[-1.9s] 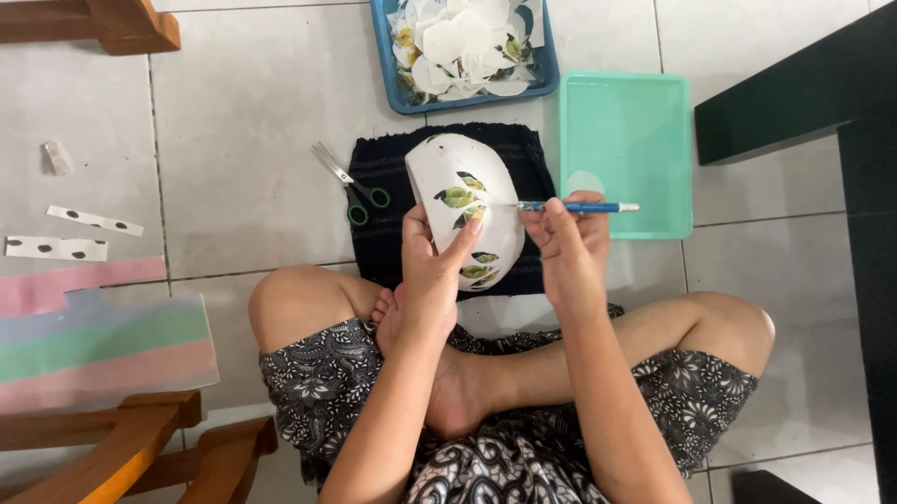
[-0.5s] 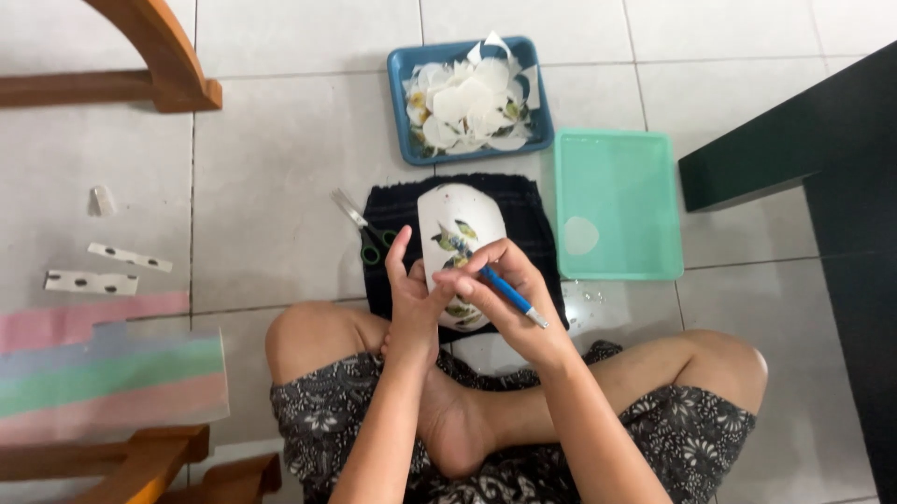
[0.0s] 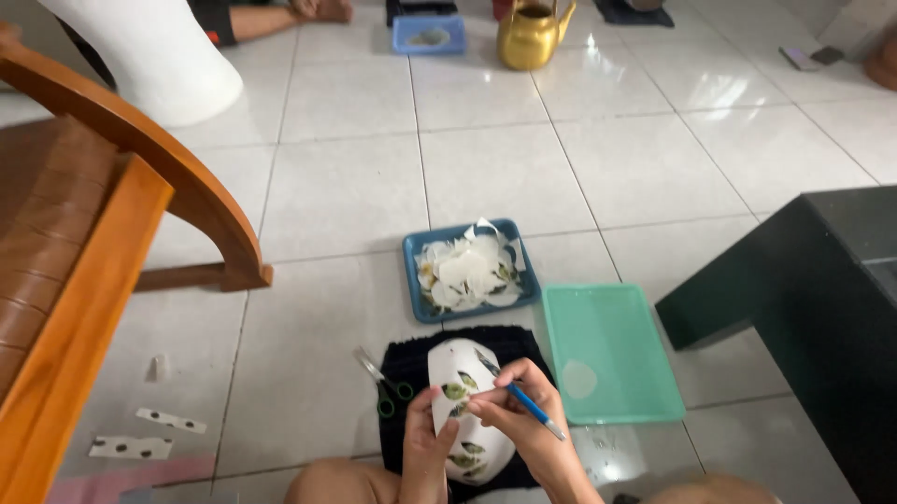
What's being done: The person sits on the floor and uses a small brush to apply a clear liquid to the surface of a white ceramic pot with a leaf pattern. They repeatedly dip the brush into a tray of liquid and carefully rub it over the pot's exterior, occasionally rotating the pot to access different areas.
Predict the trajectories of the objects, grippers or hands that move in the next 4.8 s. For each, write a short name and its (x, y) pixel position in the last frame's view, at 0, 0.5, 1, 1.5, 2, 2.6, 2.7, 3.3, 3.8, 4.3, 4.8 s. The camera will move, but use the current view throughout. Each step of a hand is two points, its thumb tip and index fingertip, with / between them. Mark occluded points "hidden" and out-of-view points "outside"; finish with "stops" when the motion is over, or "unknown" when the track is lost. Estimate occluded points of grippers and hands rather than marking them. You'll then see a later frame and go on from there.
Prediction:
white ceramic pot with leaf pattern: (469, 406) (462, 392) (465, 389) (465, 393) (464, 398) (463, 407) (465, 409) (465, 411) (459, 406) (453, 401) (448, 398)
blue-handled brush-like craft tool: (524, 400) (462, 402) (461, 410) (462, 403) (460, 405) (468, 410) (463, 411) (451, 395) (486, 316) (495, 222) (504, 226)
left hand: (454, 420)/(436, 392) (448, 407)/(463, 397) (448, 398)/(457, 395) (440, 400)/(457, 400) (445, 403)/(462, 398) (445, 401)/(457, 410) (440, 401)/(459, 402) (438, 400)/(453, 395) (437, 402)/(443, 391) (434, 404)/(439, 398) (428, 405)/(427, 393)
right hand: (473, 400)/(495, 385) (460, 405)/(453, 404) (471, 400)/(455, 405) (483, 399)/(460, 408) (466, 399)/(456, 403) (484, 410)/(464, 412) (477, 408)/(457, 406) (468, 388)/(447, 396) (477, 322)/(478, 315) (480, 224)/(492, 220) (491, 220)/(504, 218)

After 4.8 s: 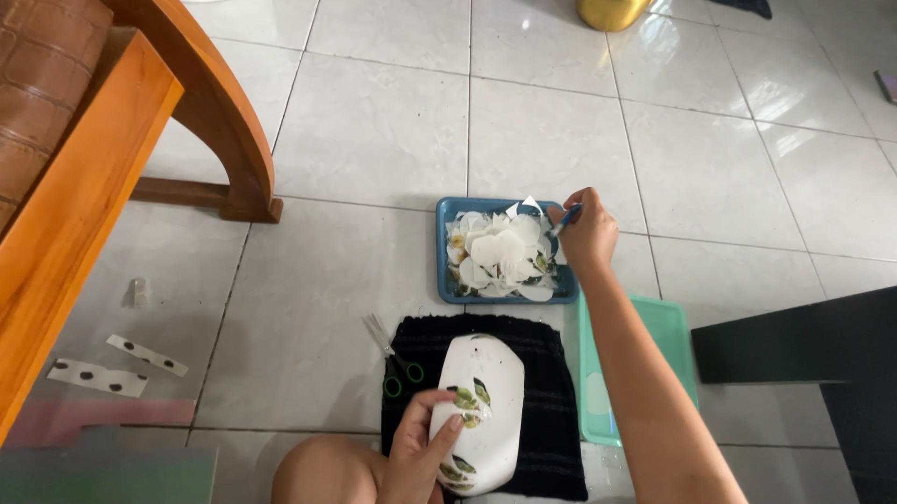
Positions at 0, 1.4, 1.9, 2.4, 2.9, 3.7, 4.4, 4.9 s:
white ceramic pot with leaf pattern: (479, 413) (489, 419) (490, 419) (491, 419) (490, 423) (493, 428) (499, 432) (502, 422)
blue-handled brush-like craft tool: (566, 220) (566, 480) (561, 487) (567, 476) (569, 422) (588, 445) (571, 443) (576, 432)
left hand: (456, 418)/(455, 401) (489, 434)/(453, 381) (488, 433)/(450, 380) (488, 432)/(452, 379) (491, 435)/(453, 381) (491, 440)/(448, 382) (502, 435)/(455, 381) (511, 419)/(493, 404)
right hand: (553, 209)/(569, 210) (537, 460)/(541, 462) (531, 462)/(534, 464) (534, 454)/(538, 456) (535, 428)/(540, 415) (555, 437)/(558, 432) (535, 427)/(539, 425) (553, 417)/(552, 408)

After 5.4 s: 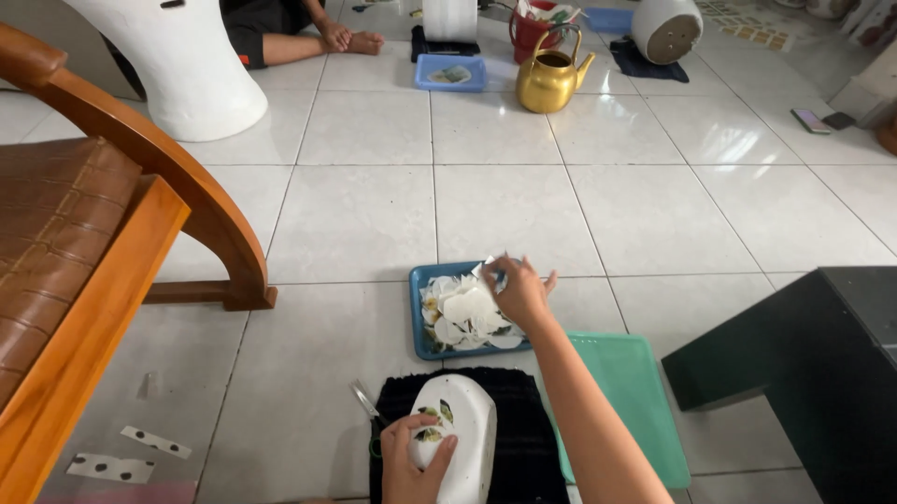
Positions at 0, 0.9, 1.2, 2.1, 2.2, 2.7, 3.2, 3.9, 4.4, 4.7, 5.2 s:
white ceramic pot with leaf pattern: (454, 437) (449, 443) (449, 447) (458, 452) (463, 453) (490, 458) (480, 466) (450, 492) (431, 503) outside outside
blue-handled brush-like craft tool: (507, 269) (508, 445) (504, 441) (520, 463) (524, 462) (548, 467) (585, 475) (575, 441) outside outside outside
left hand: (451, 430)/(439, 425) (428, 430)/(432, 414) (434, 437)/(435, 421) (453, 447)/(432, 408) (459, 455)/(438, 416) (498, 471)/(465, 429) (492, 421)/(494, 430) (458, 488)/(452, 499) (434, 486)/(429, 487) outside/(439, 481) outside/(427, 482)
right hand: (491, 279)/(487, 276) (464, 436)/(494, 424) (454, 436)/(494, 422) (486, 448)/(497, 450) (482, 447)/(504, 451) (507, 446)/(533, 454) (565, 455)/(565, 457) (564, 438)/(565, 430) outside outside outside/(450, 490)

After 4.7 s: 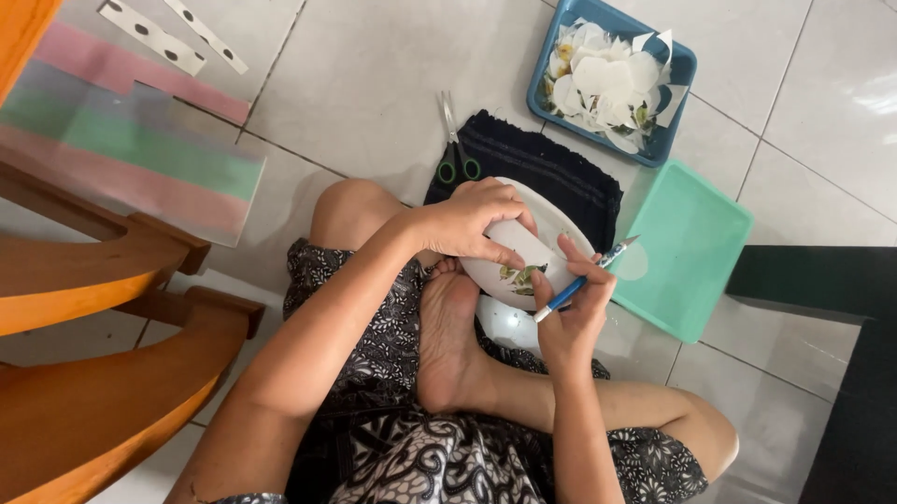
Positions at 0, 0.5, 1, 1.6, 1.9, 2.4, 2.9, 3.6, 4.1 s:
blue-handled brush-like craft tool: (580, 281) (566, 264) (571, 263) (593, 274) (565, 276) (554, 267) (574, 267) (559, 260) (578, 261)
left hand: (522, 270)/(533, 236) (507, 257)/(529, 230) (494, 287)/(527, 233) (497, 248)/(517, 188) (510, 265)/(516, 214) (512, 237)/(511, 214) (485, 202)/(485, 163) (498, 273)/(464, 208) (498, 275)/(450, 204)
right hand: (532, 272)/(571, 272) (523, 256)/(562, 248) (512, 291)/(555, 255) (549, 278)/(583, 261) (514, 289)/(562, 264) (489, 284)/(552, 256) (556, 268)/(563, 254) (505, 258)/(552, 248) (553, 245)/(570, 247)

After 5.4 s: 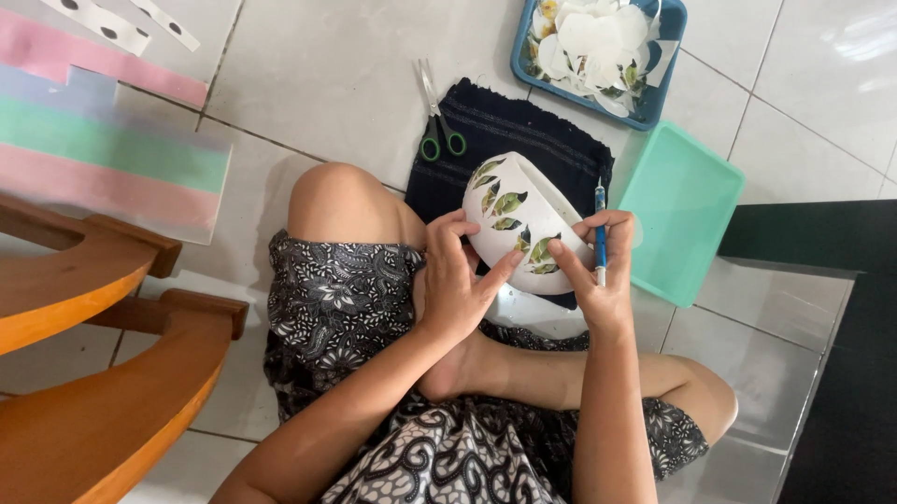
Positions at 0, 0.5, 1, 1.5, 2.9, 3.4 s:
white ceramic pot with leaf pattern: (526, 224) (534, 215) (549, 202) (565, 183) (559, 181) (550, 191)
blue-handled brush-like craft tool: (600, 235) (613, 217) (624, 167) (719, 165) (605, 245) hidden
left hand: (519, 257)/(472, 230) (532, 264)/(481, 219) (538, 263)/(485, 190) (521, 229)/(550, 134) (511, 222)/(537, 116) (487, 237)/(507, 135)
right hand: (554, 240)/(592, 222) (565, 229)/(601, 205) (582, 180)/(587, 151) (679, 153)/(699, 144) (618, 238)/(639, 219) (542, 243)/(627, 180)

